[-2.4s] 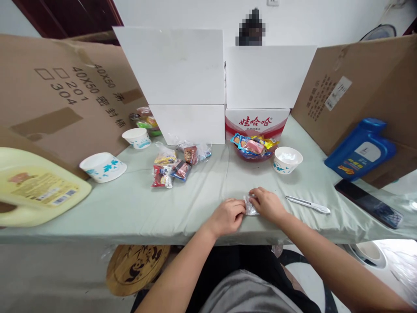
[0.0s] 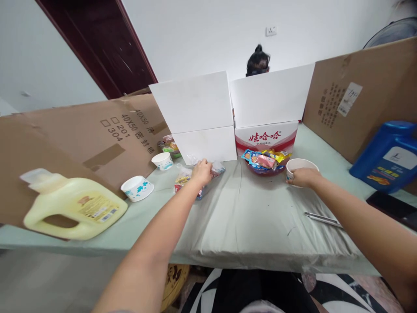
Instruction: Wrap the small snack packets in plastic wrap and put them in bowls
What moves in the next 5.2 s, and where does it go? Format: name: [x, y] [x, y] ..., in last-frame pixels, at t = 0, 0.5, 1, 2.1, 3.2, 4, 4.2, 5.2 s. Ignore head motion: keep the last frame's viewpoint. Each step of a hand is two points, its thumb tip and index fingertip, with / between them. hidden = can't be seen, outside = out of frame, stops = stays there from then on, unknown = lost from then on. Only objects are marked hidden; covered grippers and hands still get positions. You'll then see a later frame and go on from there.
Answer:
clear plastic wrap sheet: hidden [263, 212] [266, 214] [257, 214] [240, 210] [239, 212] [242, 217] [243, 208]
red-brown snack packet: hidden [255, 215] [257, 213] [253, 213] [251, 214] [247, 214] [247, 213] [262, 154]
slim white utility knife: [324, 220] [324, 220] [315, 222] [302, 214] [319, 220] stops
left hand: [212, 174]/[213, 170] [260, 227]/[256, 215] [251, 220]/[254, 218] [253, 218]/[251, 200] [215, 205]/[216, 202] [228, 203]/[229, 202] [225, 208]/[231, 198] [225, 207]/[229, 194]
right hand: [286, 181]/[291, 176] [287, 176]/[289, 166] [319, 222]/[313, 217] [305, 212]/[300, 208] [258, 203]/[256, 196] [258, 225]/[249, 212] [257, 219]/[246, 206] [256, 219]/[252, 199]

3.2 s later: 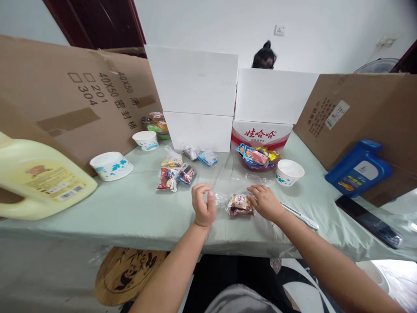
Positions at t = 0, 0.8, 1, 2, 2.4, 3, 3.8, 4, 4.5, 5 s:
clear plastic wrap sheet: [236, 200] [232, 202] [235, 208] [236, 200] [244, 223] [243, 227] [238, 216] [237, 214] [246, 219] [238, 216]
red-brown snack packet: [240, 205] [238, 205] [237, 204] [258, 150] stops
left hand: [209, 193]/[210, 190] [219, 193]/[220, 192] [215, 197]/[222, 189] [214, 197]/[220, 185] [239, 218]/[245, 208] [207, 243]/[215, 243] [208, 207]/[204, 196] [203, 206]/[201, 195] [240, 231]/[243, 211] [232, 234]/[231, 208]
right hand: [248, 196]/[246, 190] [246, 216]/[239, 203] [246, 210]/[237, 197] [245, 210]/[243, 192] [250, 251]/[244, 214] [283, 253]/[276, 249] [270, 213]/[270, 204] [269, 214]/[269, 205] [277, 213]/[276, 203] [242, 232]/[246, 205]

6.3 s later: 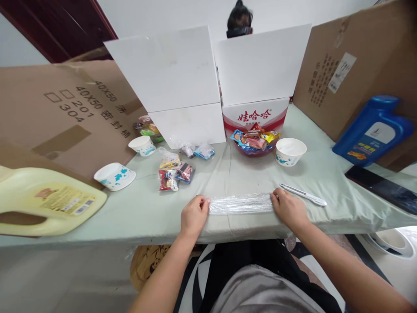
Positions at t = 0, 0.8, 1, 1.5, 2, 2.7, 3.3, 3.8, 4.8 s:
clear plastic wrap sheet: [240, 204] [255, 210] [258, 216] [240, 197] [238, 196] [244, 201] [245, 202] [245, 201] hidden
left hand: [207, 201]/[206, 203] [228, 204]/[231, 196] [235, 203]/[238, 192] [242, 224]/[251, 218] [237, 218]/[245, 211] [241, 201]/[244, 198] [239, 208]/[248, 207] [239, 206]/[246, 203] [237, 204]/[240, 206]
right hand: [273, 194]/[275, 197] [281, 206]/[283, 207] [285, 228]/[284, 214] [258, 193]/[253, 198] [237, 185]/[238, 180] [249, 223]/[246, 212] [250, 207]/[243, 206] [247, 192]/[247, 191] [274, 153]/[282, 153]

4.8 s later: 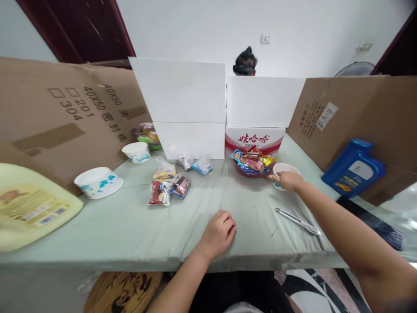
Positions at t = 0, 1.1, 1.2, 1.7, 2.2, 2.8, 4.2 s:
blue snack packet: [203, 166] [232, 192] [246, 211] [246, 214] [244, 215] [247, 216] [243, 219]
clear plastic wrap sheet: [203, 163] [233, 189] [246, 209] [247, 212] [243, 211] [247, 212] [235, 233]
left hand: [233, 226]/[235, 229] [234, 199]/[228, 196] [247, 216]/[241, 209] [237, 216]/[245, 209] [236, 215]/[236, 203] [238, 212]/[238, 210] [240, 268]/[244, 267]
right hand: [270, 176]/[277, 177] [275, 186]/[274, 181] [275, 186]/[274, 181] [279, 193]/[278, 185] [255, 214]/[251, 210] [263, 215]/[262, 205] [273, 219]/[267, 210]

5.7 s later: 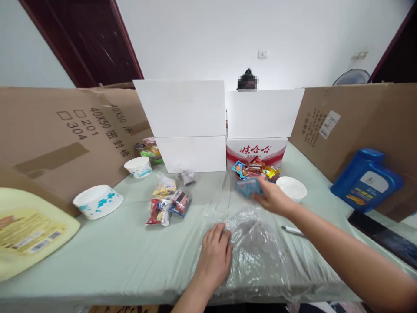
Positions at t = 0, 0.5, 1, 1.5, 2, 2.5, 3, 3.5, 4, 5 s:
blue snack packet: [248, 186] [254, 159] [257, 160] stops
clear plastic wrap sheet: [249, 248] [249, 244] [248, 256] [244, 251] [238, 257] [239, 246] [233, 241] [242, 240] [234, 242] [243, 252]
left hand: [226, 243]/[231, 234] [226, 245]/[232, 235] [228, 244]/[230, 231] [226, 240]/[222, 226] outside/[208, 271] [197, 257]/[198, 262] [197, 241]/[194, 229] [238, 261]/[239, 232] [226, 260]/[224, 229] [193, 269]/[198, 268]
right hand: [255, 193]/[249, 183] [256, 161]/[251, 158] [280, 294]/[270, 263] [278, 297]/[262, 282] [280, 293]/[268, 287] [280, 251]/[274, 251] [267, 228]/[267, 217] [270, 227]/[270, 214] [244, 259]/[242, 226] [292, 274]/[282, 271]

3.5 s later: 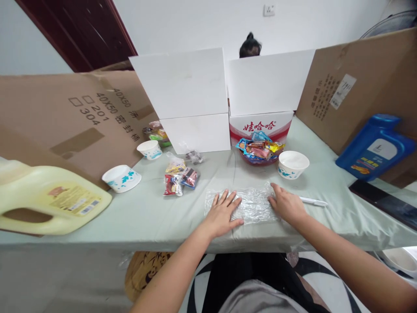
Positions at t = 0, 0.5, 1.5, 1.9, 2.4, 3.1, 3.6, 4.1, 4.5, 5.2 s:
clear plastic wrap sheet: [246, 206] [239, 208] [246, 213] [246, 211] [245, 210] [250, 222] [235, 211] [231, 209] [241, 217] [236, 206]
left hand: [243, 221]/[243, 200] [232, 221]/[230, 197] [205, 225]/[209, 224] [211, 204]/[211, 198] [246, 233]/[243, 206] [281, 260]/[283, 244] [230, 204]/[230, 205] [223, 197]/[218, 187] [237, 209]/[241, 206] [228, 209]/[233, 189]
right hand: [271, 195]/[272, 185] [248, 220]/[246, 196] [288, 228]/[280, 226] [280, 205]/[278, 198] [258, 242]/[252, 209] [290, 269]/[285, 247] [247, 221]/[243, 199] [238, 233]/[234, 211] [250, 242]/[237, 235] [236, 197]/[237, 198]

